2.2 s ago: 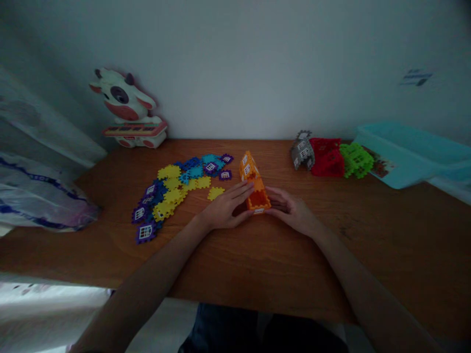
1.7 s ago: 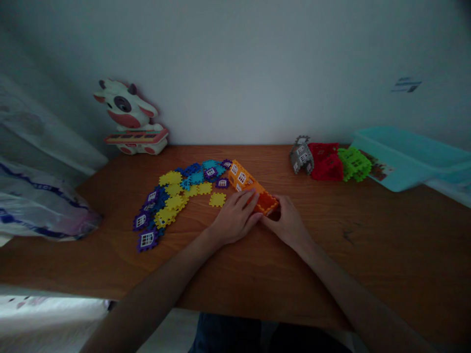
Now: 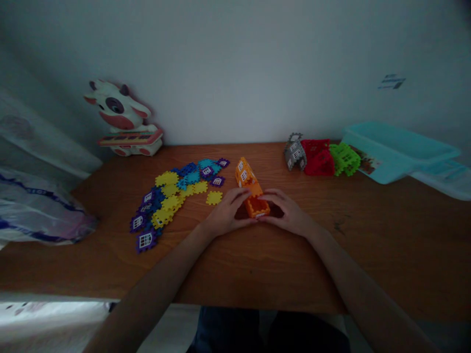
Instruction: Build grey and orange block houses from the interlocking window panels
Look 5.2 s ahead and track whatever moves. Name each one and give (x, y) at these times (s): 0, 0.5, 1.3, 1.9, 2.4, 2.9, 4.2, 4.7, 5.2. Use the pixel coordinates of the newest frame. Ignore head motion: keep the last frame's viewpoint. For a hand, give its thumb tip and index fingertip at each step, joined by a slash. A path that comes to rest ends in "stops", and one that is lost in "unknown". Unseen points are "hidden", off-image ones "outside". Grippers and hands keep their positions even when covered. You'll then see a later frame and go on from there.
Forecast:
orange block house: (252, 188) (254, 189) (254, 190) (253, 190) (252, 190) (259, 190) (261, 178) (271, 187) (271, 186)
left hand: (254, 220)/(253, 193) (251, 221)/(254, 195) (250, 220)/(253, 194) (250, 219)/(254, 194) (251, 222)/(253, 193) (247, 210)/(250, 194) (239, 196)/(228, 173) (250, 218)/(262, 206) (243, 202)/(243, 190)
right hand: (260, 219)/(257, 199) (263, 218)/(257, 202) (268, 216)/(259, 198) (268, 217)/(259, 197) (264, 222)/(259, 201) (268, 214)/(270, 193) (286, 189)/(285, 192) (287, 188)/(285, 190) (266, 215)/(276, 192)

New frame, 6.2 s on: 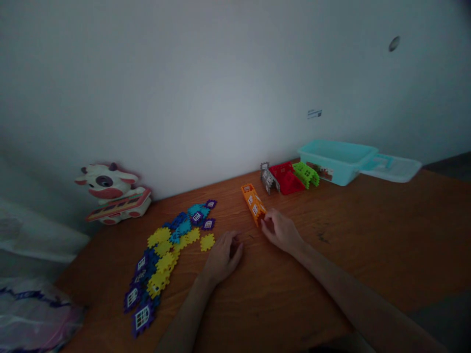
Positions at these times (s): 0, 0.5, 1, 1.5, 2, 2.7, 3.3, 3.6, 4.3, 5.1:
orange block house: (254, 204) (251, 202) (253, 189) (254, 182) stops
yellow interlocking panel: (208, 241) (208, 241) (208, 241) (208, 241) (208, 241) (208, 241) (211, 240) (212, 239) (242, 237) (242, 237)
yellow interlocking panel: (194, 234) (194, 234) (194, 234) (194, 234) (194, 234) (194, 234) (194, 234) (193, 235) (242, 256) (258, 270)
yellow interlocking panel: (183, 240) (183, 240) (183, 240) (183, 240) (183, 240) (183, 240) (183, 240) (183, 240) (183, 240) (224, 234)
purple window panel: (209, 225) (209, 225) (209, 225) (209, 225) (209, 225) (209, 225) (209, 225) (208, 224) (218, 220) (218, 220)
left hand: (240, 245)/(240, 235) (240, 246)/(241, 234) (241, 247)/(241, 237) (242, 248)/(243, 237) (241, 247)/(243, 243) (240, 248)/(243, 244) (232, 242)/(227, 236) (219, 237)/(207, 231) (223, 239)/(208, 228) (222, 240)/(206, 227)
right hand: (264, 221)/(263, 221) (263, 222)/(251, 208) (254, 201)/(251, 194) (257, 189)/(253, 182) (248, 237)/(246, 227) (251, 237)/(247, 228) stops

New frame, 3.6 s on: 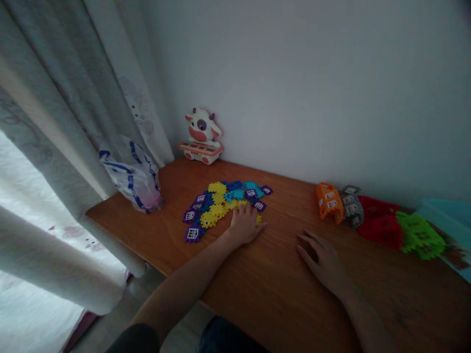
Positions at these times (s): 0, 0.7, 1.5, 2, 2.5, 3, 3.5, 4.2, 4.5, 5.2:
yellow interlocking panel: (258, 220) (289, 239) stops
yellow interlocking panel: (242, 205) (279, 255) (293, 280) stops
yellow interlocking panel: (232, 205) (232, 205) (271, 224) (270, 221) (270, 221) (270, 221) (270, 221) (270, 221) (275, 236) (274, 237)
yellow interlocking panel: (219, 211) (219, 211) (219, 211) (217, 214) (251, 219) (249, 223) (249, 223) (249, 223) (268, 237) (273, 244)
yellow interlocking panel: (219, 198) (219, 198) (219, 198) (219, 198) (219, 198) (219, 198) (219, 198) (219, 198) (219, 198) (229, 215)
yellow interlocking panel: (217, 188) (217, 188) (217, 188) (217, 188) (217, 188) (217, 188) (219, 188) (236, 195) (264, 229) (261, 223)
purple window panel: (259, 206) (272, 209) stops
left hand: (268, 224)/(257, 211) (271, 228)/(260, 210) (269, 228)/(260, 207) (235, 210)/(232, 204) (263, 220)/(246, 205) (256, 208)/(248, 199) (224, 188)/(217, 181) (242, 196)/(243, 192) (274, 244)/(274, 220) (263, 231)/(249, 212)

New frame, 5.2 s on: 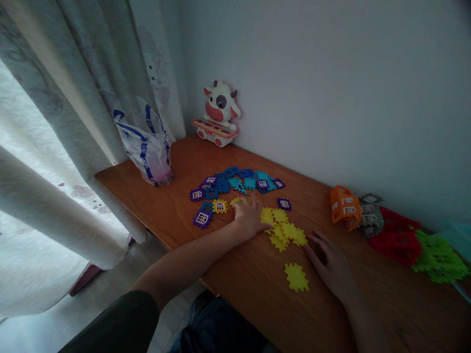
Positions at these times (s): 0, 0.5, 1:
yellow interlocking panel: (279, 239) (286, 246) (294, 255)
yellow interlocking panel: (238, 203) (259, 204) (274, 213)
yellow window panel: (220, 206) (220, 206) (250, 208)
left hand: (272, 225)/(259, 203) (271, 222)/(253, 197) (284, 244)/(269, 222)

